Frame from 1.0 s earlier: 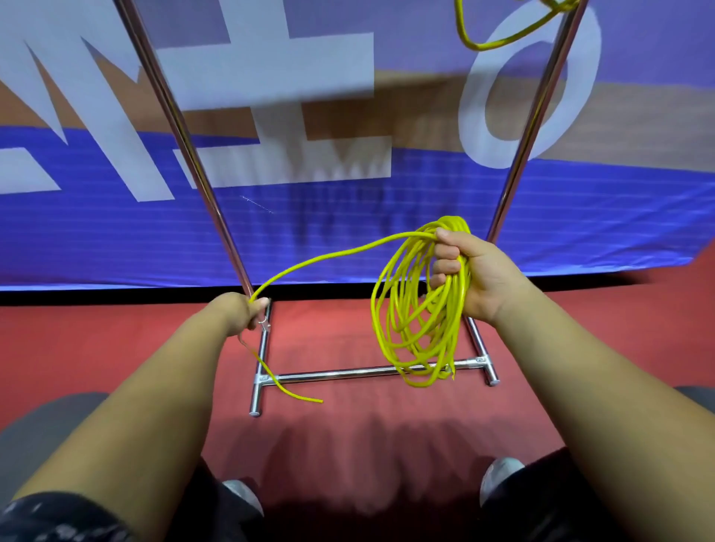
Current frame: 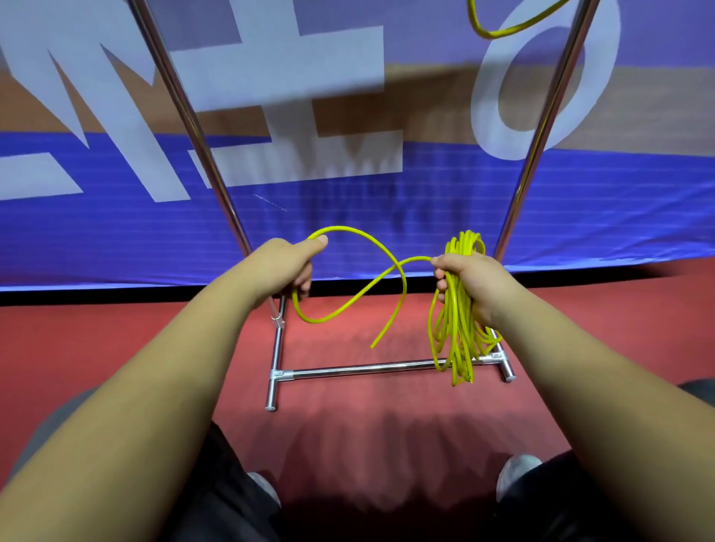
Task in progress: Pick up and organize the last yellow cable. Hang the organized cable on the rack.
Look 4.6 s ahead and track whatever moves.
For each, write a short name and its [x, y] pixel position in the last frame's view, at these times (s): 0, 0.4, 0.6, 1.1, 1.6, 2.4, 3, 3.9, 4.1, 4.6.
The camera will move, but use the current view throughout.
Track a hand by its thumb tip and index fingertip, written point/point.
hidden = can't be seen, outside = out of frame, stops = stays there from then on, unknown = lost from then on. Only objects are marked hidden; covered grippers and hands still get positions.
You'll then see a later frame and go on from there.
coiled yellow cable: [458, 304] [426, 323] [416, 323] [419, 326] [383, 314] [236, 67] outside outside outside outside
left hand: [325, 238]/[306, 285] [391, 278]/[398, 280] [404, 296]/[409, 299] [381, 321]/[380, 237] [348, 273]/[348, 261] outside outside outside outside outside
right hand: [432, 263]/[432, 266] [408, 272]/[400, 275] [403, 262]/[394, 277] [389, 290]/[401, 291] [383, 284]/[390, 262] outside outside outside outside outside

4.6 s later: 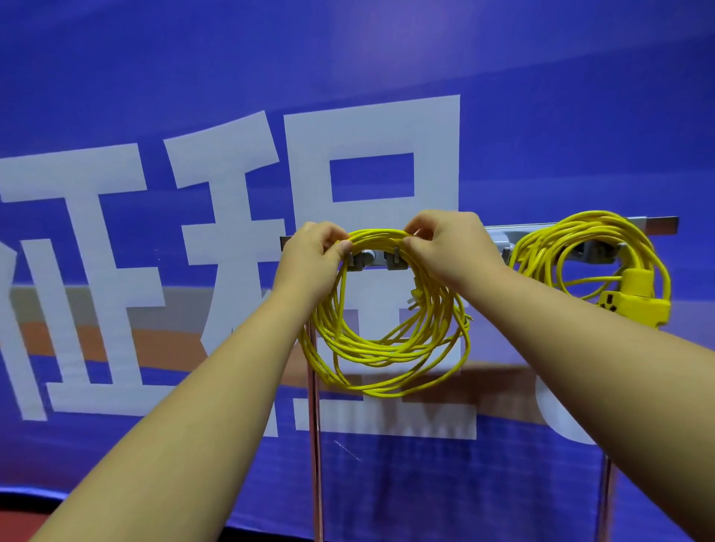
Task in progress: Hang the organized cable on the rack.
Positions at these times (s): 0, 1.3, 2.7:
left hand: [344, 237]/[346, 238] [333, 237]/[333, 225] [341, 210]/[354, 199]
right hand: [406, 235]/[406, 231] [415, 234]/[399, 221] [438, 224]/[433, 207]

